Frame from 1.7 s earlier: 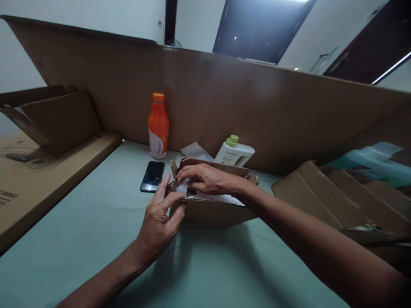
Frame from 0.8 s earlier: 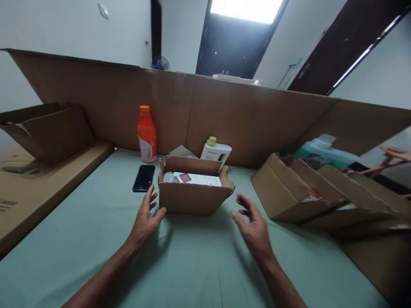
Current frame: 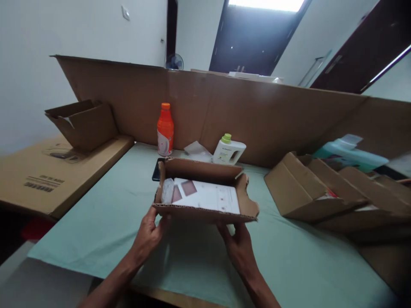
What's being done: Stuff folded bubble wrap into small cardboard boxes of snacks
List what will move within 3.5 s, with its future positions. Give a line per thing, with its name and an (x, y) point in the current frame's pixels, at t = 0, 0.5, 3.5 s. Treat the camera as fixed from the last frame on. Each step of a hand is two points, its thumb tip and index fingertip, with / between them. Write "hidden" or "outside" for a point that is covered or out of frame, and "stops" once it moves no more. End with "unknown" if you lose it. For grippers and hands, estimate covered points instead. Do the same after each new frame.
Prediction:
small cardboard box with white carton: (202, 195) (223, 222) hidden
small cardboard box with red and white snack bag: (85, 125) hidden (96, 167)
folded bubble wrap piece: (168, 191) (195, 208) hidden
left hand: (167, 210)/(168, 203) (193, 234)/(191, 223) (52, 181)/(63, 177)
right hand: (217, 216)/(219, 206) (251, 256)/(257, 235) (188, 234)/(182, 229)

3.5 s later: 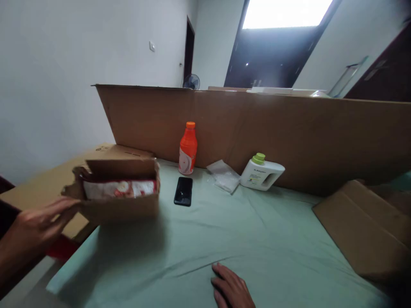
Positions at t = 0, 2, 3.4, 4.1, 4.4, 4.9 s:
small cardboard box with red and white snack bag: (119, 192) (234, 235) (243, 221) (243, 221) (241, 207) (235, 195)
bubble wrap strip: (222, 173) (278, 190) (306, 299) outside outside outside
left hand: (76, 211)/(86, 204) (189, 264)/(184, 249) (204, 304)/(200, 283) outside/(204, 275) outside/(196, 281) outside/(198, 287)
right hand: (219, 289)/(210, 280) (301, 206)/(296, 199) (343, 305)/(335, 299) (263, 295)/(247, 272) (230, 238)/(222, 227) (234, 290)/(231, 269)

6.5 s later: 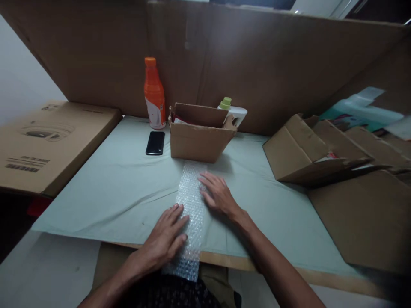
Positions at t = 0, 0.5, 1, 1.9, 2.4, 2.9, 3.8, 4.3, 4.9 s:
small cardboard box with red and white snack bag: (200, 135) (200, 135) (200, 135) (200, 135) (200, 135) (200, 135) (200, 135) (205, 136) (197, 173)
bubble wrap strip: (189, 219) (188, 212) (192, 205) (191, 202) (190, 208) (190, 212) (199, 215) (216, 198) (246, 167)
left hand: (182, 235)/(189, 217) (159, 237)/(176, 213) (177, 218)/(180, 199) (179, 218)/(182, 203) (177, 215)/(182, 203) (178, 213)/(181, 201) (186, 204)/(179, 183) (194, 134)/(196, 136) (167, 184)/(175, 182)
right hand: (204, 192)/(196, 180) (201, 249)/(188, 243) (208, 230)/(211, 215) (197, 232)/(192, 224) (195, 231)/(192, 220) (197, 230)/(196, 217) (206, 220)/(200, 215) unknown

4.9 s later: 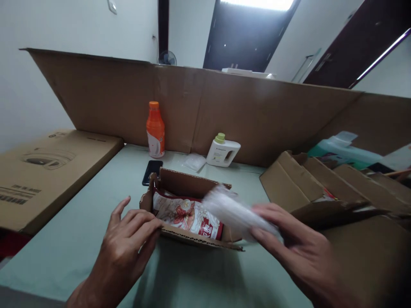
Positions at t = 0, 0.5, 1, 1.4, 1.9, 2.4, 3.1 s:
small cardboard box with red and white snack bag: (189, 214) (185, 210) (185, 210) (187, 209) (186, 199) (167, 231) (359, 293)
bubble wrap strip: (238, 214) (182, 220) (185, 217) (186, 215) (184, 210) (172, 247) hidden
left hand: (156, 228)/(165, 226) (152, 228)/(162, 228) (143, 227)/(138, 205) (162, 223)/(156, 206) (152, 227)/(144, 211) (145, 254)/(142, 242) outside/(287, 252)
right hand: (250, 229)/(243, 220) (199, 217)/(195, 221) (214, 211)/(211, 204) (208, 247)/(213, 226) (203, 240)/(207, 223) (206, 283)/(217, 246) outside

